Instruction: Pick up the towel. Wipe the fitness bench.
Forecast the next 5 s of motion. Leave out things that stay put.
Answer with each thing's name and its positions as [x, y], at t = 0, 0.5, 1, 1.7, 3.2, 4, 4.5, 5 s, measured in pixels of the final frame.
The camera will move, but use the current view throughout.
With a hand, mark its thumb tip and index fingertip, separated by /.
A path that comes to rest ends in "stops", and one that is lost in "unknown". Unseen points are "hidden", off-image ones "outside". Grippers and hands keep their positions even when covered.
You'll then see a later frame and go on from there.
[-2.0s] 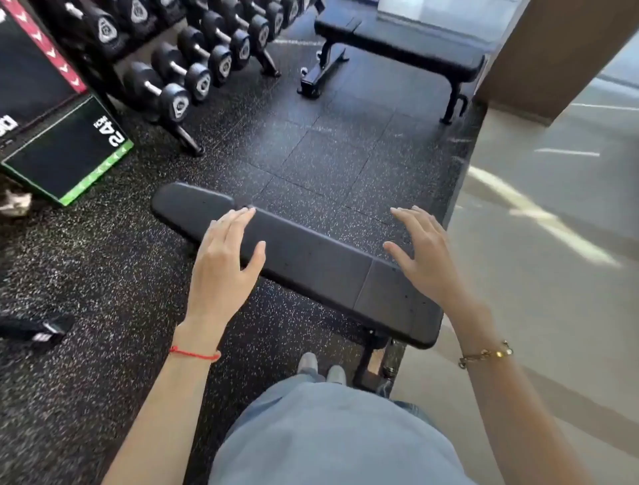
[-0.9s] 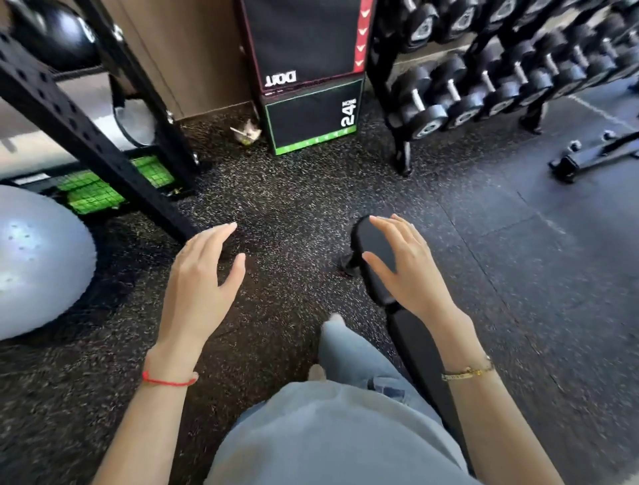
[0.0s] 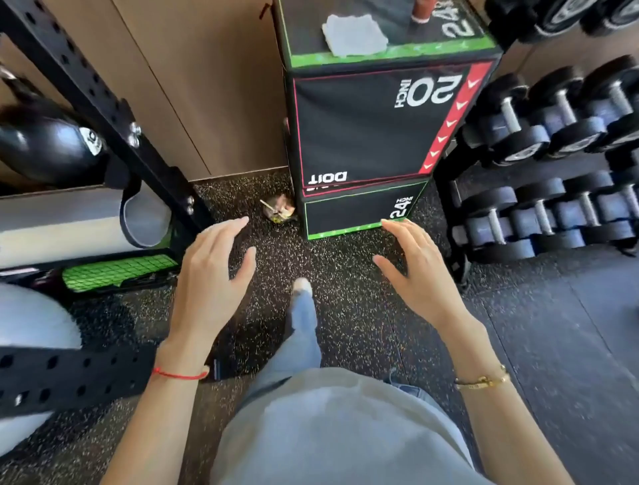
white towel: [354, 35] [354, 35] [354, 35] [355, 40] [372, 276] outside outside outside
left hand: [248, 250]/[244, 221] [268, 68]/[268, 48] [306, 38]/[304, 24] [311, 47]/[309, 37] [354, 185]/[373, 182] [449, 399]/[473, 402] [502, 480]/[522, 479] [449, 462]/[463, 457]
right hand: [378, 256]/[386, 223] [361, 96]/[369, 74] [363, 35]/[370, 17] [344, 40]/[349, 32] [366, 268]/[390, 266] outside outside outside

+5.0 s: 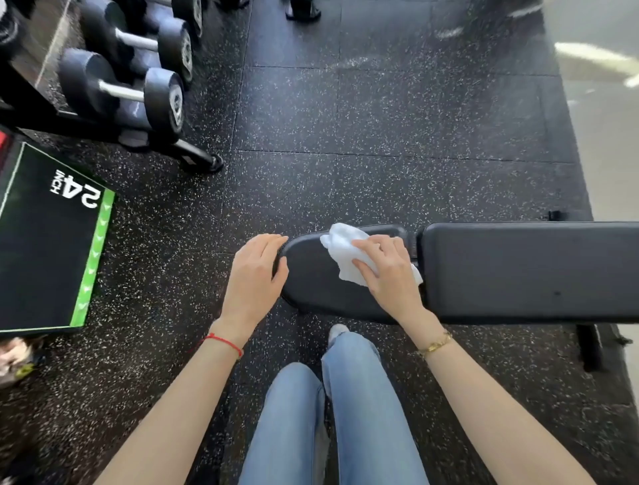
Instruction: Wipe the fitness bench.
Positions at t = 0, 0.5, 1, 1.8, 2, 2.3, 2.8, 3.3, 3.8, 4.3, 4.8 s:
white towel: [363, 256] [349, 271] [355, 283] [355, 301] [378, 280] [361, 272] [336, 265] [365, 304] [328, 309] [335, 307] [365, 312]
left hand: [280, 260]/[282, 240] [296, 267]/[292, 249] [295, 264]/[287, 244] [293, 264]/[288, 244] [293, 263]/[288, 244] [293, 263]/[288, 244] [292, 265]/[288, 246] [293, 281]/[295, 263] [277, 289]/[285, 274] [280, 290]/[286, 274] [288, 288]/[287, 273]
right hand: [358, 258]/[358, 244] [335, 281]/[335, 257] [341, 287]/[340, 259] [341, 304]/[342, 275] [365, 281]/[374, 252] [346, 272]/[348, 248] [318, 265]/[319, 242] [352, 305]/[355, 279] [325, 311]/[319, 297] [321, 311]/[325, 291] [350, 312]/[361, 288]

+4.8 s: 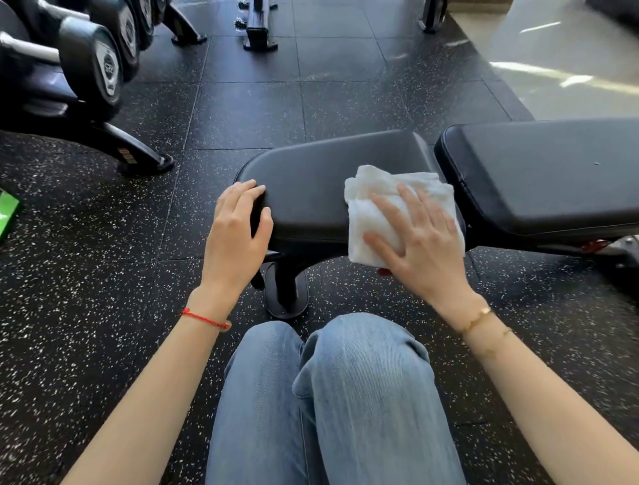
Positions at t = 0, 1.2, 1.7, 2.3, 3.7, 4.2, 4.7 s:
white towel: [400, 215] [337, 142] [351, 137] [351, 141] [365, 136] [377, 168] [389, 204]
left hand: [263, 209]/[259, 190] [253, 170]/[244, 167] [255, 168]/[247, 166] [256, 169]/[248, 163] [257, 167]/[251, 157] [268, 172]/[267, 153] [275, 203]/[272, 180]
right hand: [372, 231]/[381, 196] [317, 135]/[318, 147] [329, 132]/[329, 146] [330, 133]/[337, 147] [354, 140]/[347, 134] [363, 190]/[347, 162] [365, 226]/[350, 194]

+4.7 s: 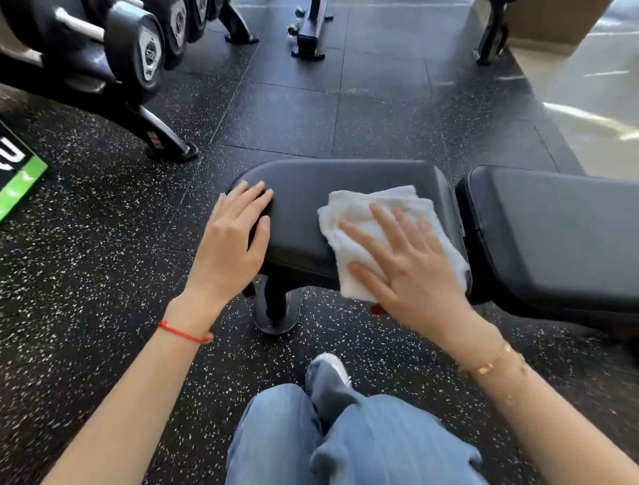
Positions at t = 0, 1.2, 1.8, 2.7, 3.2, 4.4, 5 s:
white towel: [387, 242] [412, 263] [559, 270] [540, 212] [524, 192] [580, 244] [567, 228]
left hand: [263, 217]/[267, 192] [300, 243]/[304, 214] [461, 252]/[450, 217] [471, 233]/[443, 207] [460, 229]/[438, 203] [466, 230]/[440, 205] [474, 232]/[447, 206]
right hand: [354, 262]/[347, 223] [376, 290]/[381, 250] [519, 278]/[521, 236] [513, 224]/[496, 188] [494, 200]/[483, 171] [563, 259]/[527, 217] [551, 243]/[518, 204]

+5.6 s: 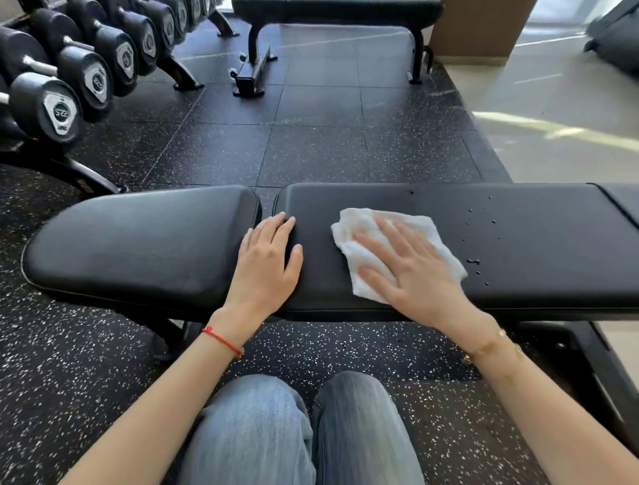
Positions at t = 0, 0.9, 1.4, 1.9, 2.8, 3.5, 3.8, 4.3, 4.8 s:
white towel: [392, 253] [393, 230] [438, 228] [440, 208] [433, 249] [448, 236] [409, 259] [378, 289] [410, 286]
left hand: [297, 244]/[290, 220] [297, 246]/[290, 224] [302, 243]/[300, 223] [314, 243]/[308, 223] [312, 245]/[308, 224] [314, 245]/[308, 224] [311, 245]/[307, 222] [289, 248]/[303, 232] [295, 251]/[306, 232]
right hand: [367, 267]/[358, 228] [363, 237]/[363, 208] [404, 232]/[408, 203] [408, 212]/[413, 185] [409, 260]/[396, 224] [417, 242]/[416, 210] [383, 270]/[372, 235] [351, 321]/[349, 275] [379, 302]/[382, 266]

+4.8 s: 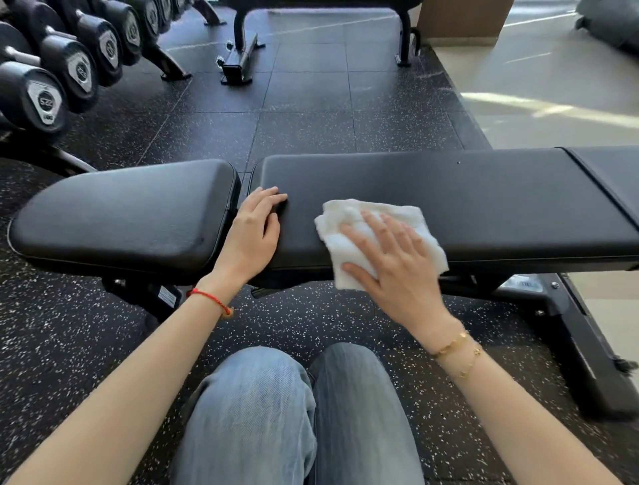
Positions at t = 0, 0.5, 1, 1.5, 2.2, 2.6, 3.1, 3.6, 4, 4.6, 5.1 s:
white towel: [377, 243] [373, 174] [305, 159] [317, 168] [330, 158] [327, 155] [334, 157] [361, 158] [404, 158] [440, 162] [435, 164]
left hand: [270, 216]/[281, 199] [273, 191]/[268, 176] [274, 177]/[256, 167] [274, 173]/[257, 166] [273, 171]/[258, 164] [273, 169]/[255, 163] [274, 170]/[256, 163] [274, 169]/[256, 161] [282, 166]/[267, 152] [369, 164]/[360, 152] [368, 166]/[360, 153]
right hand: [348, 259]/[352, 227] [345, 180]/[345, 154] [283, 150]/[287, 159] [291, 162]/[294, 169] [310, 152]/[310, 165] [303, 144]/[304, 163] [312, 147]/[309, 164] [337, 152]/[335, 165] [381, 151]/[382, 168] [420, 159]/[422, 166] [410, 157]/[413, 168]

